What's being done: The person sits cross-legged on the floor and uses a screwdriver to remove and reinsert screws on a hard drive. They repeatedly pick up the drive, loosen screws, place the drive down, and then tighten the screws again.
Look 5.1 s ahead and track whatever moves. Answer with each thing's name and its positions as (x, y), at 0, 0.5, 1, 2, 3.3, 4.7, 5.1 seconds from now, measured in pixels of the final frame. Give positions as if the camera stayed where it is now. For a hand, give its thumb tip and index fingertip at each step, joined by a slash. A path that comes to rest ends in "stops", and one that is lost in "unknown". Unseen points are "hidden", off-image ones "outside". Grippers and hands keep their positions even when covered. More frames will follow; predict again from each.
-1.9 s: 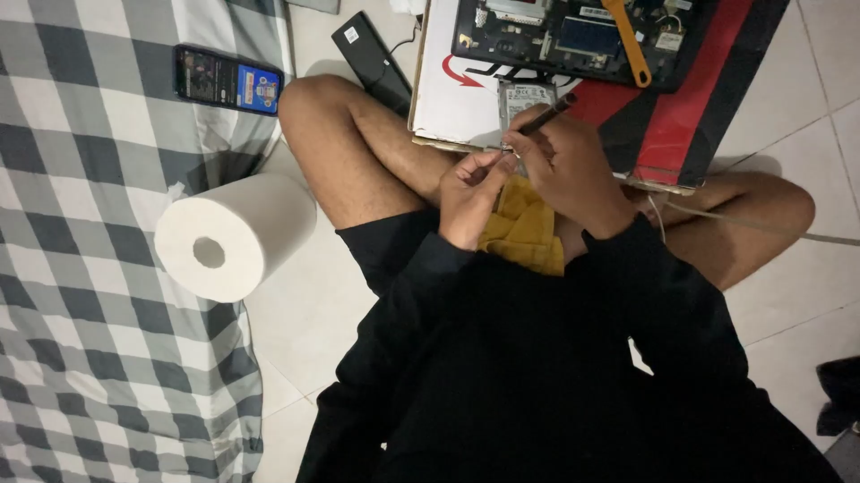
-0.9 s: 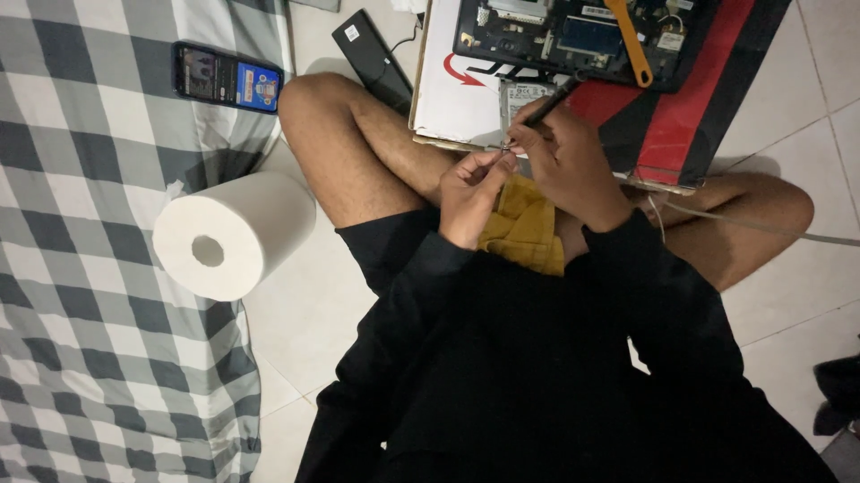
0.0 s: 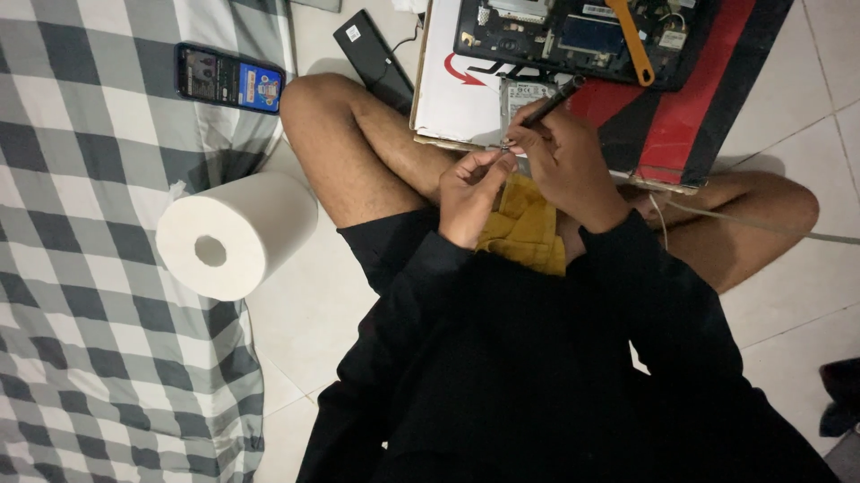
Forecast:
black precision screwdriver: (546, 107) (531, 112) (522, 133) (516, 136) hidden hidden hidden
silver laptop hard drive: (527, 109) (527, 109) (527, 109) (527, 109) (522, 116) (522, 128) (522, 127)
left hand: (515, 157)/(515, 157) (507, 157)/(509, 158) (489, 168)/(497, 163) (484, 168)/(496, 162) (520, 134)/(518, 117) (495, 149)/(503, 137) (500, 155)/(507, 142)
right hand: (516, 127)/(514, 136) (504, 135)/(504, 135) (504, 149)/(500, 147) (490, 153)/(495, 153) (508, 154)/(493, 141) stops

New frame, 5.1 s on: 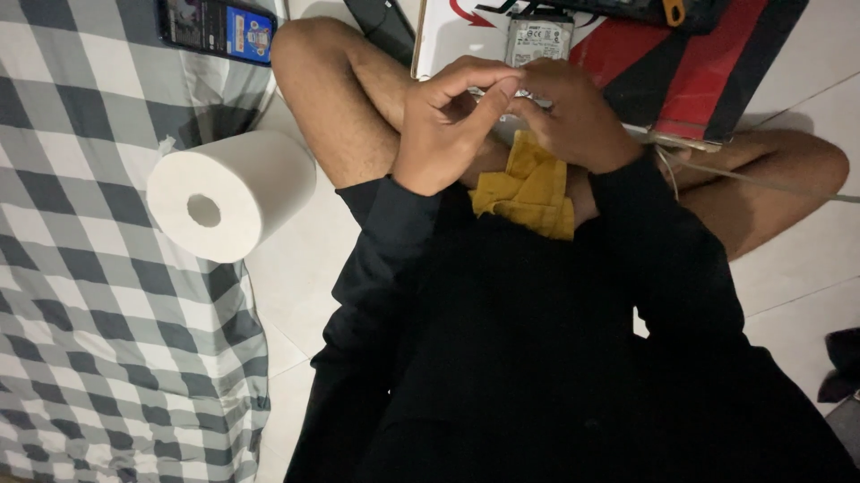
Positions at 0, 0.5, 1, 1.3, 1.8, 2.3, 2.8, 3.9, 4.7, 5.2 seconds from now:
black precision screwdriver: hidden hidden hidden hidden hidden hidden hidden hidden (525, 91) (500, 96)
silver laptop hard drive: (536, 66) (535, 66) (536, 66) (537, 66) (538, 66) (534, 62) (535, 62) (534, 88) (530, 100) (539, 61)
left hand: (512, 94)/(520, 78) (508, 100)/(522, 80) (505, 103)/(518, 84) (508, 103)/(519, 83) (507, 105)/(517, 89) (506, 98)/(518, 75) (511, 99)/(522, 79) (513, 102)/(524, 85) (518, 126)/(525, 130) (523, 122)/(528, 131)
right hand: (517, 107)/(502, 89) (502, 115)/(511, 87) (519, 118)/(495, 73) (507, 113)/(517, 89) (513, 120)/(497, 75) (529, 113)/(492, 76) (507, 108)/(500, 89) (507, 102)/(505, 92) (509, 99)/(499, 90) (502, 92)/(485, 93)

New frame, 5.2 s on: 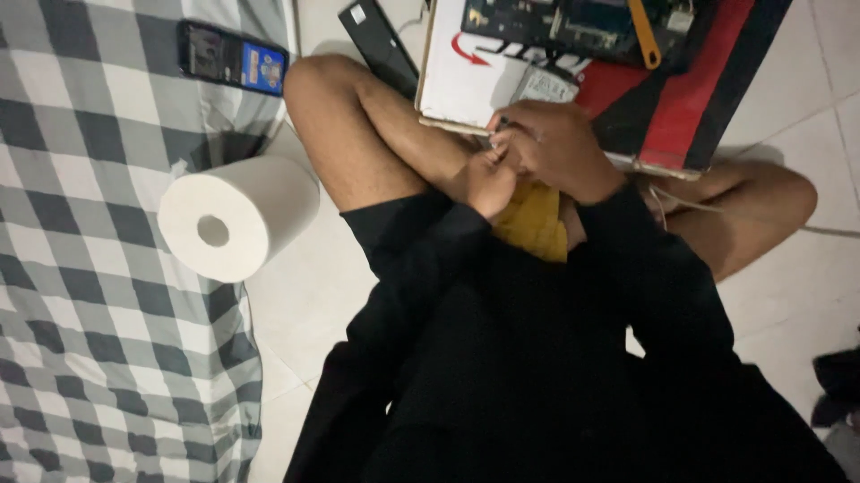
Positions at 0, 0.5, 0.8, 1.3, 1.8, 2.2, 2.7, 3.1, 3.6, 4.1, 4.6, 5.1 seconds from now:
black precision screwdriver: (504, 126) (589, 195) (602, 227) (611, 219) (601, 217) (597, 220) (586, 218) (601, 210) (696, 190) (755, 198) (729, 195) (691, 179)
tiny screw: hidden hidden hidden hidden hidden hidden hidden hidden (567, 153) (592, 171) (587, 169) (573, 172)
left hand: (524, 149)/(529, 158) (572, 211)/(564, 190) (562, 220)/(544, 200) (534, 96)/(545, 96) outside outside outside outside (561, 162)/(547, 145) (579, 169)/(566, 161) (574, 172)/(560, 169) (563, 178)/(548, 172)
right hand: (505, 123)/(490, 124) (581, 204)/(564, 184) (611, 246)/(598, 239) (629, 241)/(609, 247) (624, 240)/(608, 237) (623, 239)/(603, 246) (611, 242)/(593, 245) (609, 234)/(599, 240) (617, 181)/(610, 170) (663, 172)/(652, 178) (644, 174)/(632, 173) (619, 182)/(599, 166)

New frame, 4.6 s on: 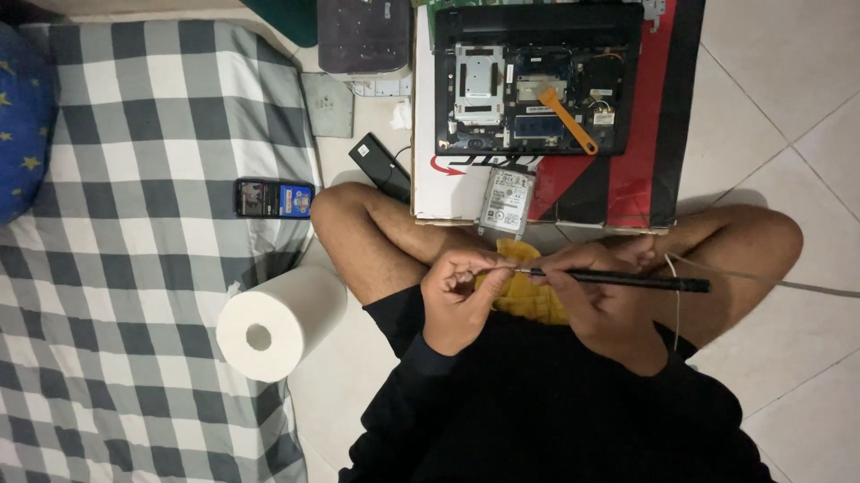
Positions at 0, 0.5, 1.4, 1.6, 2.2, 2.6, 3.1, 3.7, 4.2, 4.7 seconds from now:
black precision screwdriver: (615, 278) (596, 266) (550, 342) (536, 324) hidden hidden hidden hidden hidden hidden
tiny screw: (513, 268) (510, 269) (513, 330) (506, 317) hidden hidden hidden hidden hidden hidden
left hand: (505, 271)/(493, 271) (503, 275)/(491, 272) (501, 334)/(500, 323) (495, 322)/(491, 312) (509, 271)/(491, 262) (496, 236)/(475, 231) (509, 240)/(479, 198) stops
right hand: (551, 269)/(545, 268) (543, 274)/(529, 263) (573, 357)/(531, 328) (552, 332)/(519, 306) (543, 294)/(507, 259) (535, 249)/(501, 236) (503, 199)/(492, 192) (494, 197)/(500, 198) (499, 203)/(495, 200) (498, 199)/(492, 197)

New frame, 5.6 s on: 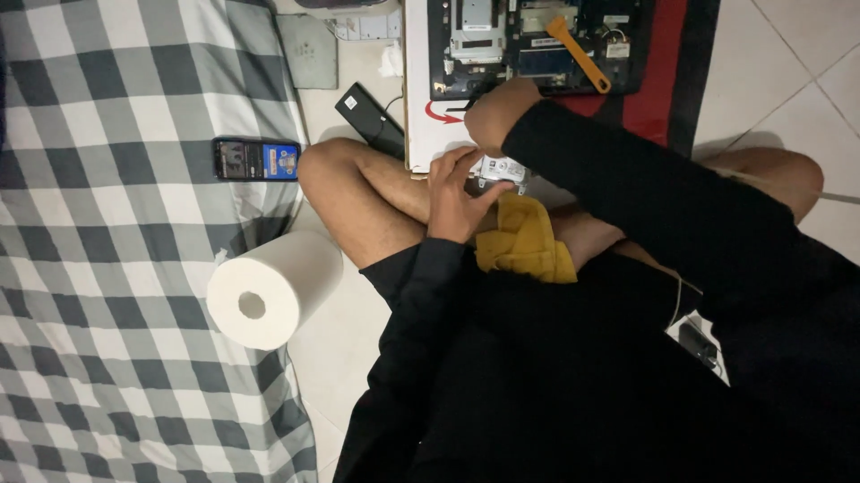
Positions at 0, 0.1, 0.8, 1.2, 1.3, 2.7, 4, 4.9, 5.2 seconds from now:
black precision screwdriver: hidden hidden hidden (481, 136) (479, 141) (532, 119) (532, 121) (549, 112) (555, 117)
silver laptop hard drive: (504, 158) (505, 158) (502, 165) (502, 165) (502, 165) (503, 150) (505, 139) (513, 139) (513, 139)
left hand: (512, 184)/(484, 153) (512, 185)/(484, 152) (487, 158)/(485, 144) (484, 155)/(480, 145) (482, 156)/(478, 144) (488, 154)/(476, 141) (488, 153)/(478, 142) (480, 135)/(480, 134) (440, 144)/(445, 151)
right hand: (494, 139)/(507, 135) (506, 143)/(515, 141) (483, 127)/(493, 128) (486, 147)/(488, 104) (485, 137)/(483, 127) (514, 127)/(507, 127) (516, 133)/(509, 132) (533, 120)/(526, 117) (550, 114)/(546, 111)

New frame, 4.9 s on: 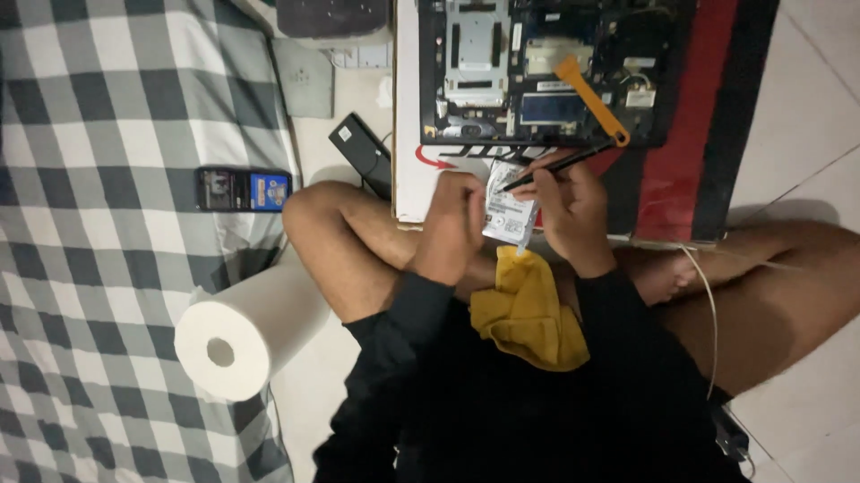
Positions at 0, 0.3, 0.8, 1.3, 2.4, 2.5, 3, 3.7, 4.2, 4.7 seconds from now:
black precision screwdriver: (562, 164) (567, 173) (724, 297) (710, 369) (701, 313) (702, 310) (741, 454) outside outside outside
tiny screw: hidden hidden (540, 323) (528, 340) (528, 312) (530, 311) (543, 408) outside outside (616, 469)
left hand: (481, 189)/(482, 187) (438, 195)/(442, 204) (532, 330)/(476, 332) (517, 346)/(484, 371) (514, 334)/(500, 314) (475, 357)/(506, 306) (532, 404)/(472, 474) (549, 468)/outside (567, 461)/outside (606, 453)/(552, 471)
right hand: (543, 172)/(536, 167) (560, 171)/(557, 165) (658, 296)/(693, 274) (640, 343)/(668, 325) (661, 323)/(660, 294) (669, 323)/(665, 294) (623, 397)/(693, 439) outside outside outside/(788, 457)

